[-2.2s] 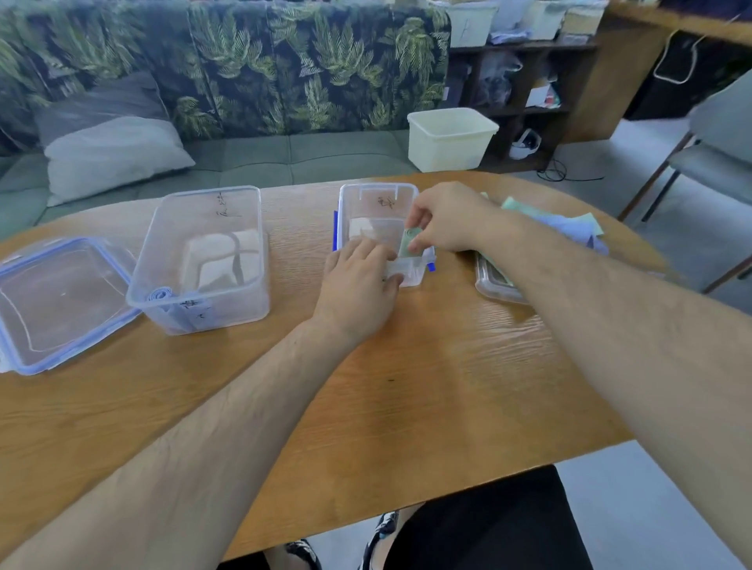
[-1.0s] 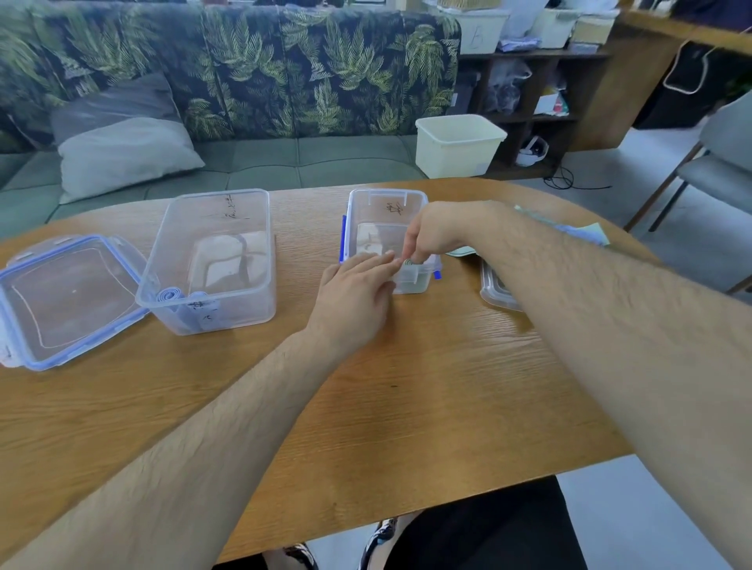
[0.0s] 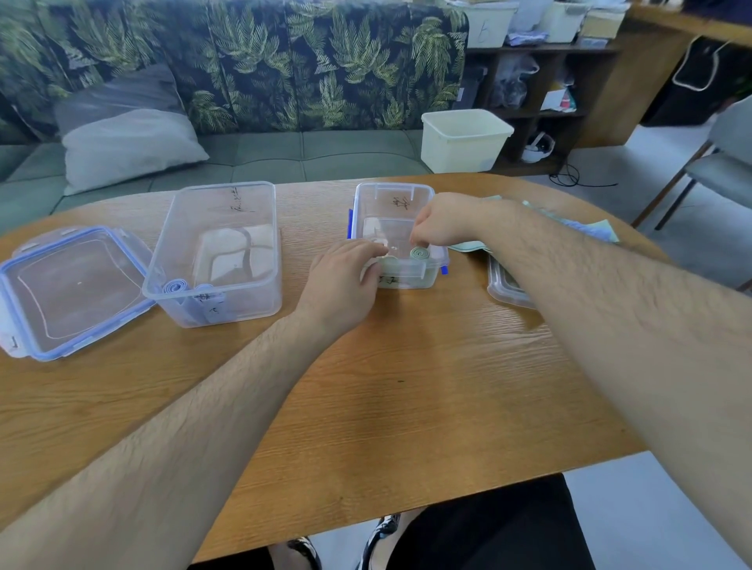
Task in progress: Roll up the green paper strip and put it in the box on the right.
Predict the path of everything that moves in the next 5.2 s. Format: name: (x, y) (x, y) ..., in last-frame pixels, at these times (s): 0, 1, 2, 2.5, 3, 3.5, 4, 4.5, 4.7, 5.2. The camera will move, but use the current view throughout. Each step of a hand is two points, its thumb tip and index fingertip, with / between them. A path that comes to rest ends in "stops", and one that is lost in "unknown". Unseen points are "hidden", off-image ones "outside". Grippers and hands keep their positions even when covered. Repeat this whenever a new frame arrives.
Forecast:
green paper strip: (397, 268) (400, 270) (396, 271) (387, 271) (381, 267) (375, 220) (356, 282) (319, 353) (331, 338) (327, 325)
left hand: (373, 261)/(385, 248) (372, 263)/(377, 250) (365, 253)/(374, 245) (356, 255)/(366, 246) (358, 253)/(366, 245) (358, 234)/(362, 202) (354, 304)/(352, 250) (364, 297)/(310, 307) (352, 309)/(328, 288) (332, 271)/(323, 262)
right hand: (423, 238)/(425, 242) (415, 255)/(403, 249) (406, 243)/(412, 250) (370, 254)/(375, 249) (372, 248)/(377, 249) (395, 184)/(386, 193) (380, 265)/(382, 278) (346, 355)/(342, 355) (355, 342)/(351, 343) (369, 328)/(356, 318)

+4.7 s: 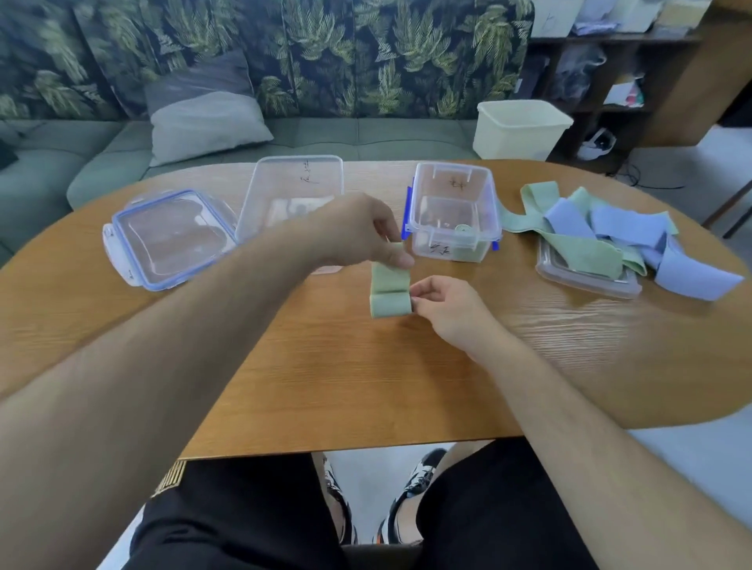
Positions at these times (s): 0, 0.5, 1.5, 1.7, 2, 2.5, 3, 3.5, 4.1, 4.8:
green paper strip: (390, 291) (384, 284) (372, 314) (371, 317) (372, 313) (372, 312) (372, 308) (373, 303) (373, 297) (372, 290)
left hand: (414, 264)/(392, 246) (393, 236)/(385, 228) (364, 390)/(361, 386) (371, 401)/(360, 393) (370, 384)/(362, 385) (369, 384)/(362, 388) (361, 367)/(362, 372) (367, 365)/(366, 360) (367, 357)/(362, 348) (368, 336)/(365, 326)
right hand: (409, 300)/(406, 300) (424, 287)/(413, 277) (393, 388)/(384, 379) (390, 392)/(384, 390) (390, 386)/(385, 385) (391, 383)/(388, 385) (392, 364)/(386, 369) (392, 364)/(390, 365) (394, 354)/(389, 350) (390, 330)/(387, 328)

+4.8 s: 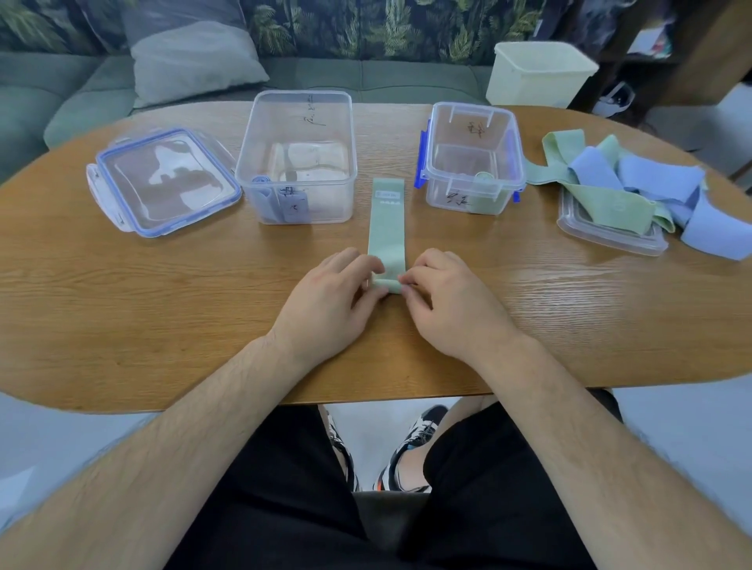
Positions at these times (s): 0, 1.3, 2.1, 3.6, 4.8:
green paper strip: (387, 239) (397, 249) (396, 233) (392, 242) (402, 246)
left hand: (382, 288)/(378, 277) (384, 283)/(379, 278) (383, 258)/(382, 243) (390, 257)/(383, 232) (405, 256)/(405, 225)
right hand: (405, 282)/(401, 280) (410, 296)/(405, 282) (414, 242)/(409, 237) (398, 262)/(401, 232) (405, 245)/(396, 225)

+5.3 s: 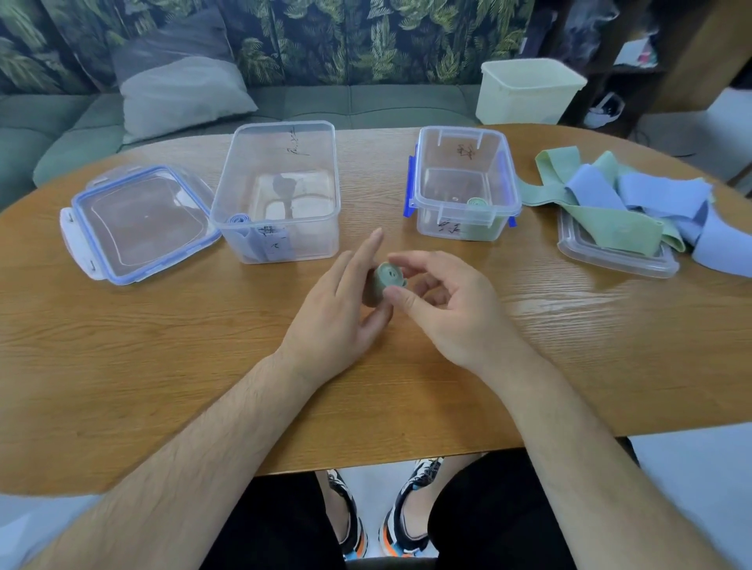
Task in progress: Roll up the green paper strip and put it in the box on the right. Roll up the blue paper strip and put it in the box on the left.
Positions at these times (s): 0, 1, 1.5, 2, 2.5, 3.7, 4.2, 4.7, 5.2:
green paper strip: (387, 280) (454, 182) (456, 213) (460, 218) (460, 218) (477, 213) (461, 210) stops
bunch of loose green paper strips: (596, 214) (596, 214) (596, 214) (596, 214) (596, 214) (596, 214) (596, 214) (636, 199) (694, 227)
left hand: (388, 292)/(374, 233) (457, 249)/(438, 198) (454, 248)/(439, 202) (454, 248)/(437, 202) (454, 246)/(439, 199) (465, 228)/(466, 194) (579, 247)/(580, 242) (604, 242)/(606, 213) (648, 262)/(655, 198)
right hand: (387, 291)/(389, 256) (460, 169)/(455, 165) (456, 202)/(442, 201) (459, 200)/(441, 201) (455, 198)/(443, 200) (469, 204)/(465, 194) (619, 239)/(612, 221) (661, 217)/(652, 224) (722, 220)/(719, 250)

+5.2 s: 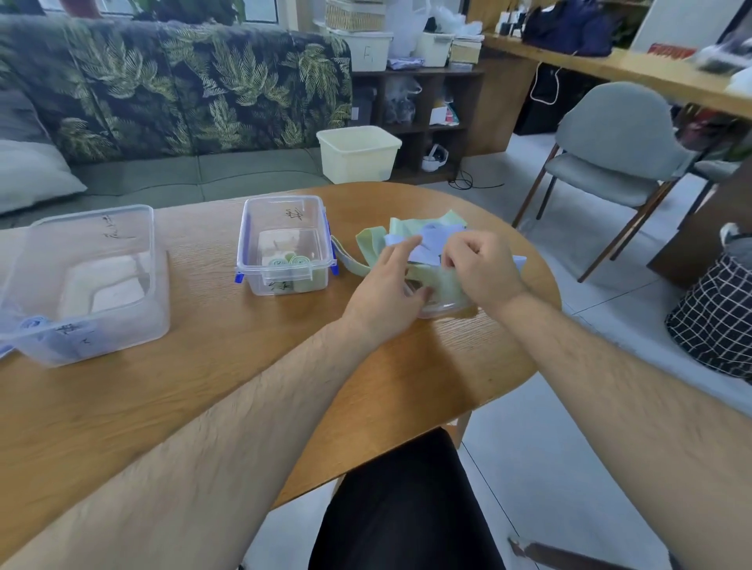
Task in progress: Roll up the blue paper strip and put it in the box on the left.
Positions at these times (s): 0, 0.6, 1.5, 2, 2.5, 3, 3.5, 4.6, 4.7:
blue paper strip: (429, 243) (417, 243) (402, 179) (272, 236) (172, 258) (167, 287) (170, 283) (204, 352) (207, 354)
bunch of loose green paper strips: (417, 263) (414, 292) (429, 257) stops
left hand: (422, 287)/(415, 239) (386, 301)/(390, 277) (394, 194)/(360, 167) (230, 224)/(241, 213) (76, 219)/(60, 227) (152, 208)/(156, 237) (176, 229)/(210, 245) (221, 359)/(250, 365) (225, 360)/(252, 367)
right hand: (451, 250)/(454, 272) (403, 262)/(404, 239) (434, 178)/(441, 206) (286, 245)/(290, 213) (198, 260)/(178, 268) (157, 181)/(170, 200) (128, 152)/(138, 167) unknown

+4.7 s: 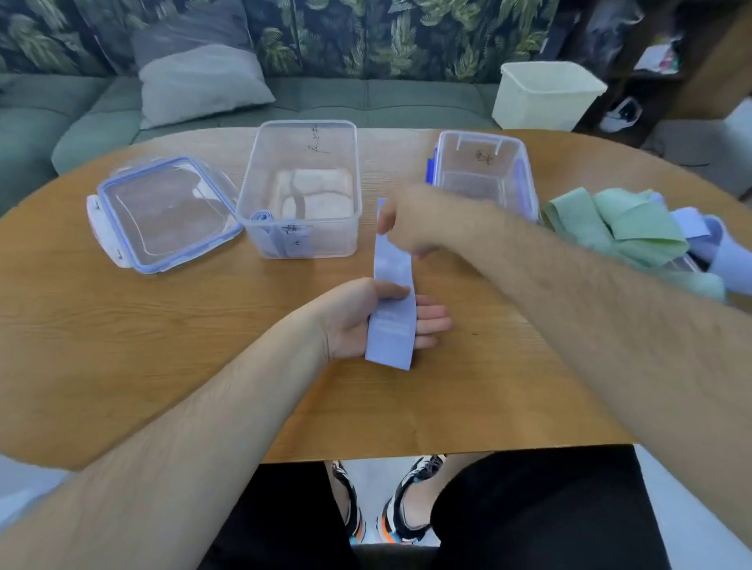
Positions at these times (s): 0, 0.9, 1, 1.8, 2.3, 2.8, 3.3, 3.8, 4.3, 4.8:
left hand: (412, 297)/(433, 310) (411, 391)/(407, 431) (381, 352)/(375, 367) (386, 383)/(387, 365) (388, 386)/(386, 374) (394, 382)/(381, 379) (388, 366)/(385, 368) (372, 373)/(376, 373) (383, 382)/(377, 377) (385, 361)/(383, 360)
right hand: (400, 230)/(385, 226) (420, 299)/(413, 277) (425, 320)/(415, 299) (421, 377)/(413, 375) (416, 383)/(413, 380) (404, 382)/(410, 381) (402, 374)/(408, 376) (416, 373)/(406, 373) (415, 380)/(412, 381) (396, 383)/(407, 374)

